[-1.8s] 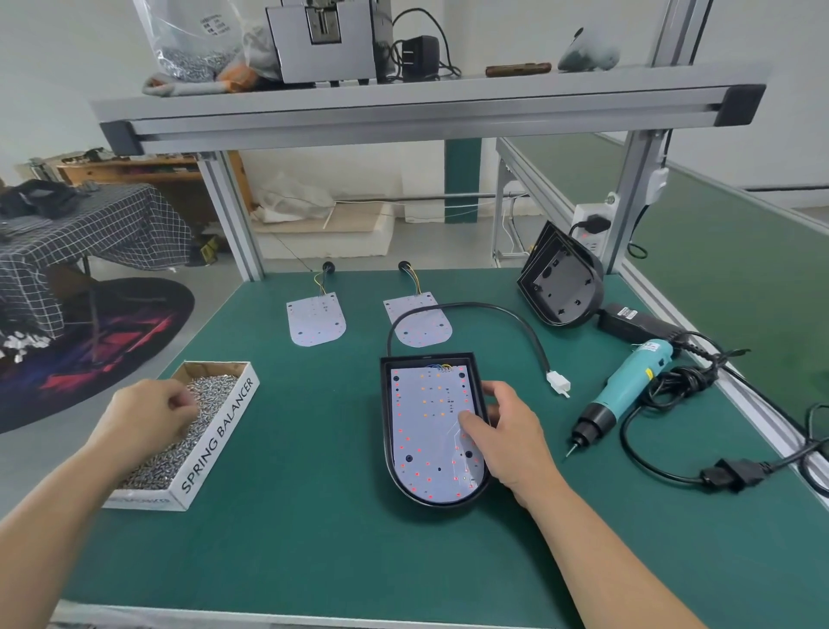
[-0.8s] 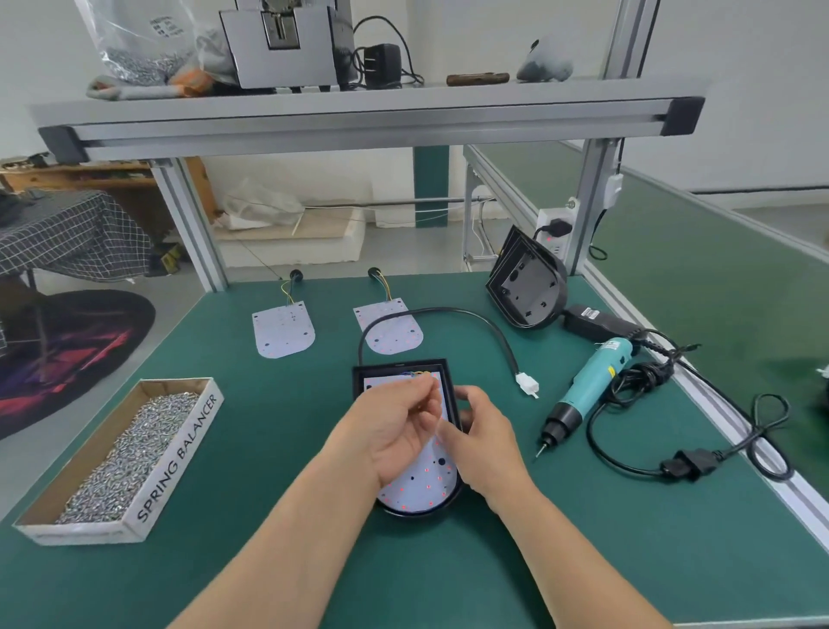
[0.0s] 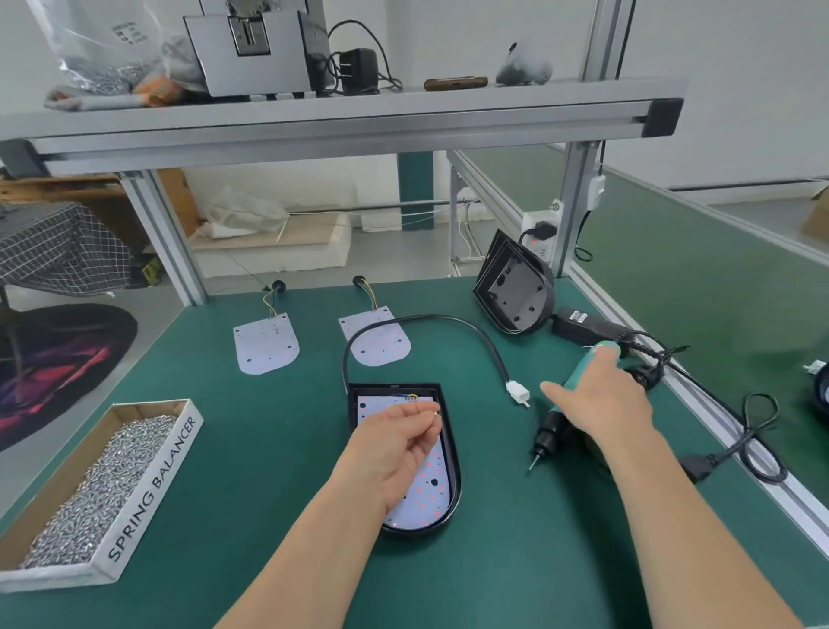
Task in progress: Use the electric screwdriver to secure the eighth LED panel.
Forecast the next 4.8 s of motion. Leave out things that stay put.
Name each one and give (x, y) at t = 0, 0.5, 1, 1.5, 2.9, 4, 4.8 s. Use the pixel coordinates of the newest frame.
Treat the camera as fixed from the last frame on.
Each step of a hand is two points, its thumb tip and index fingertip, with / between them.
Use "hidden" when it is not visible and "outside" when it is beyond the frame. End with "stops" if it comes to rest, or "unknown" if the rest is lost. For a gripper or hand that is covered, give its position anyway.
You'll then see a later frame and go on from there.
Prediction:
teal electric screwdriver: (574, 396) (620, 380) (558, 320) (553, 314) (573, 291) (481, 300) (583, 308)
left hand: (434, 420)/(437, 411) (429, 421)/(434, 410) (428, 418)/(433, 409) (426, 417)/(431, 408) (403, 394)/(412, 399) (422, 414)/(411, 418) (399, 405)/(414, 393)
right hand: (545, 384)/(595, 372) (601, 347)/(598, 356) (540, 288)/(542, 288) (523, 296)/(536, 300) (536, 276)/(546, 283) (448, 299)/(461, 319) (544, 287)/(552, 303)

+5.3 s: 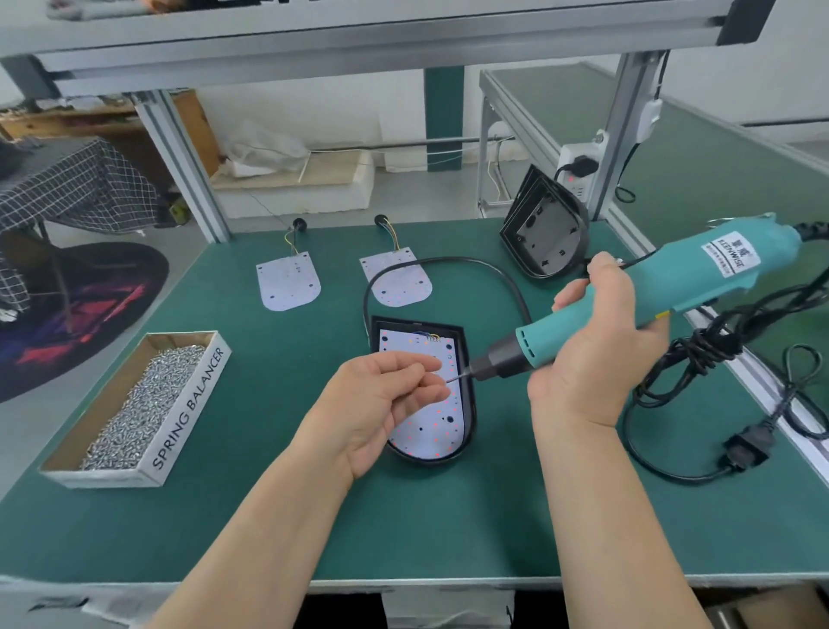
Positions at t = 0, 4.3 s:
teal electric screwdriver: (637, 296) (657, 288)
left hand: (418, 372)/(435, 369) (340, 327)/(340, 360)
right hand: (595, 258)/(608, 281) (618, 243)/(627, 255)

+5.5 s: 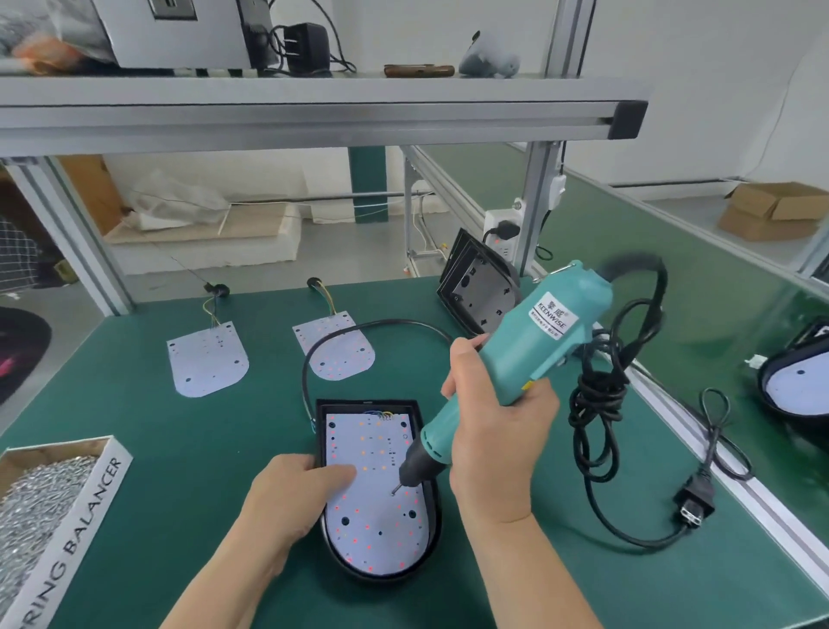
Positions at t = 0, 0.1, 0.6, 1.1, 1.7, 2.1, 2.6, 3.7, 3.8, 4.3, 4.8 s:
black lamp housing with LED panel and cord: (377, 489) (378, 486) (373, 487) (372, 487) (359, 492) (363, 492) (365, 491) (365, 493) (365, 493) (378, 494) (378, 494)
teal electric screwdriver: (508, 367) (503, 363) (463, 396) (454, 398) (406, 399) (431, 391) (441, 393) (440, 400) (440, 399) (519, 364) (515, 362)
left hand: (349, 475)/(336, 488) (350, 472)/(338, 489) (347, 478)/(335, 493) (344, 477)/(330, 492) (343, 479)/(313, 485) (347, 476)/(326, 485) (347, 475)/(338, 470) (347, 476)/(331, 493) (347, 474)/(329, 489) (268, 486)/(279, 470) (295, 481)/(311, 459)
right hand: (458, 346)/(463, 369) (450, 350)/(456, 374) (412, 385)/(418, 409) (403, 391)/(411, 411) (355, 407)/(379, 435) (383, 389)/(402, 416) (390, 389)/(403, 411) (386, 391)/(414, 423) (391, 388)/(409, 415) (470, 337)/(471, 357) (468, 321)/(475, 346)

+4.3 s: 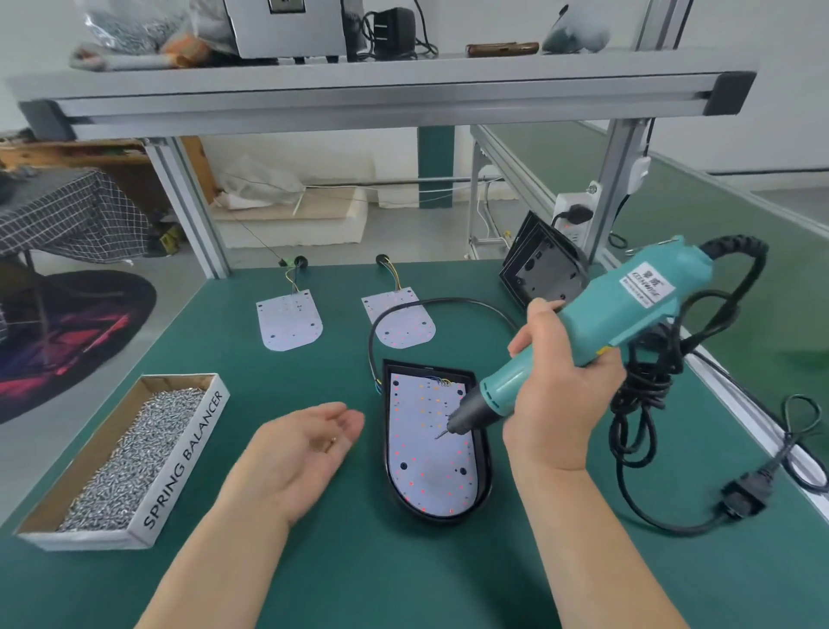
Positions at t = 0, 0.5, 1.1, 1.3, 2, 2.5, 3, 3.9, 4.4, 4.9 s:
teal electric screwdriver: (583, 332) (578, 325) (576, 330) (575, 332) (592, 328) (591, 324) (594, 322) (592, 325) (597, 300) (574, 276)
small silver screws: hidden hidden (407, 428) (403, 432) (414, 421) (422, 413) (423, 413) (429, 402) hidden hidden
left hand: (339, 426)/(349, 415) (365, 422)/(379, 405) (379, 412)/(389, 420) (380, 403)/(386, 420) (404, 431)/(420, 428) (419, 420)/(426, 432) (417, 426)/(425, 419) (420, 409)/(418, 396) (368, 393)/(364, 397) (410, 416)/(405, 387)
right hand: (536, 304)/(536, 322) (535, 287)/(542, 307) (535, 292)/(541, 312) (539, 292)/(543, 311) (559, 286)/(572, 304) (560, 285)/(569, 305) (561, 283)/(562, 306) (571, 280)/(581, 302) (572, 258)/(587, 281) (544, 245)/(546, 262)

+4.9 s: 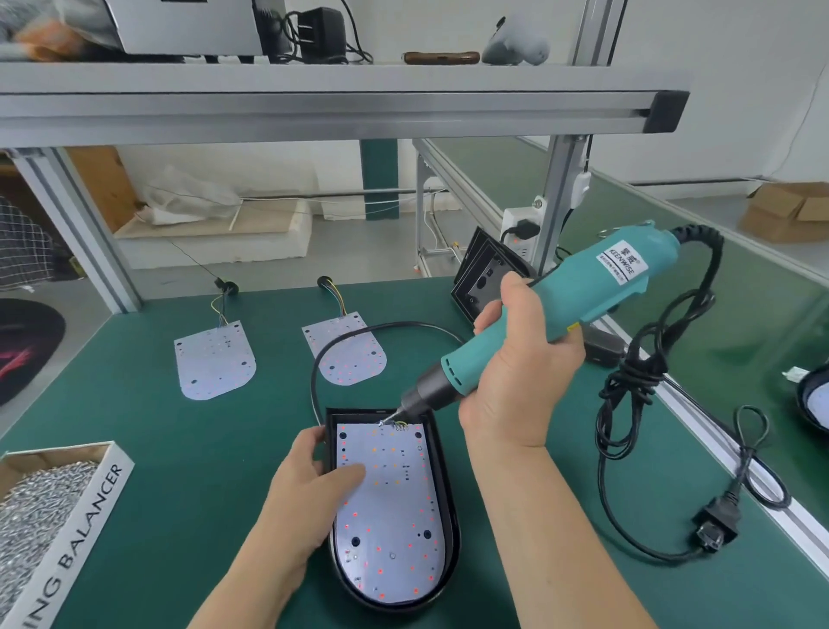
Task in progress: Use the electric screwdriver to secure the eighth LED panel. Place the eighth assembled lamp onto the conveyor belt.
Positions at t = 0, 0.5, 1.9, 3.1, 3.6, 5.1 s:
black lamp housing with LED panel and cord: (390, 508) (388, 506) (384, 513) (378, 495) (361, 461) hidden
teal electric screwdriver: (541, 318) (445, 305) (397, 321) (588, 425) stops
left hand: (362, 475)/(355, 437) (359, 477)/(363, 452) (357, 472)/(359, 454) (344, 473)/(347, 456) (323, 451)/(322, 439) unknown
right hand: (503, 277)/(508, 300) (400, 295)/(405, 316) (359, 312)/(373, 335) (477, 385)/(491, 357) (421, 435)/(423, 453) unknown

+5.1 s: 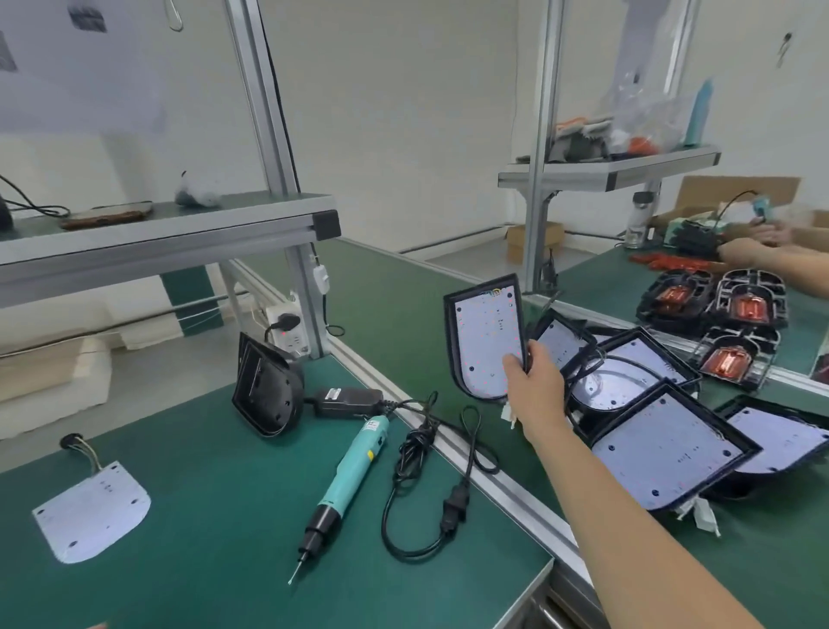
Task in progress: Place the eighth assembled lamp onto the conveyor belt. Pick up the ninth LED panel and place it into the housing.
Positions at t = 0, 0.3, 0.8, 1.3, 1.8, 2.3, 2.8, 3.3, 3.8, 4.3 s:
empty black lamp housing: (267, 386) (267, 386) (267, 386) (267, 386) (264, 391) (180, 546) outside (158, 620) (127, 605) (128, 596)

